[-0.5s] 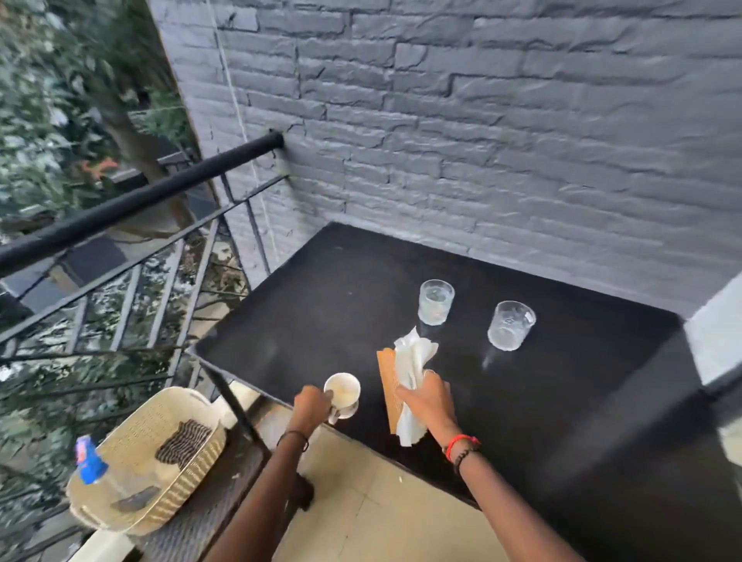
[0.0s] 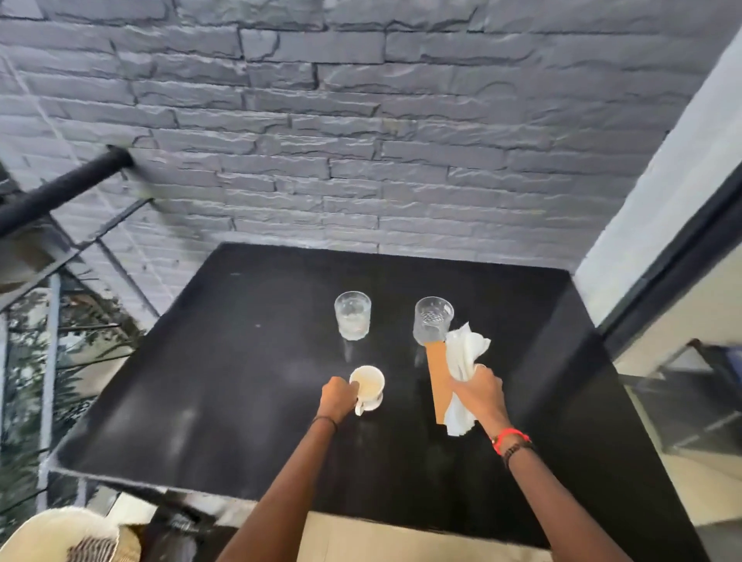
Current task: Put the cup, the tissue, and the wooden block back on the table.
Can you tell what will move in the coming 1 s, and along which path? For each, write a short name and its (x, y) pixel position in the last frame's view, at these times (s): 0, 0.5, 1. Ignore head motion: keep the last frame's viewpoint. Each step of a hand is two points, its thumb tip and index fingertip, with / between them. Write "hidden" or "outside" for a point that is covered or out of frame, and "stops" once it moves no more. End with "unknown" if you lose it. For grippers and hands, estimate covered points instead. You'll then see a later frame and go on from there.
small white cup: (366, 387) (384, 370) (386, 370)
wooden holder with white tissues: (456, 378) (516, 350) (523, 342)
left hand: (351, 386)/(349, 404) (369, 369)/(365, 380) (375, 367)/(373, 385)
right hand: (449, 379)/(460, 381) (510, 350)/(524, 355) (518, 340)/(537, 342)

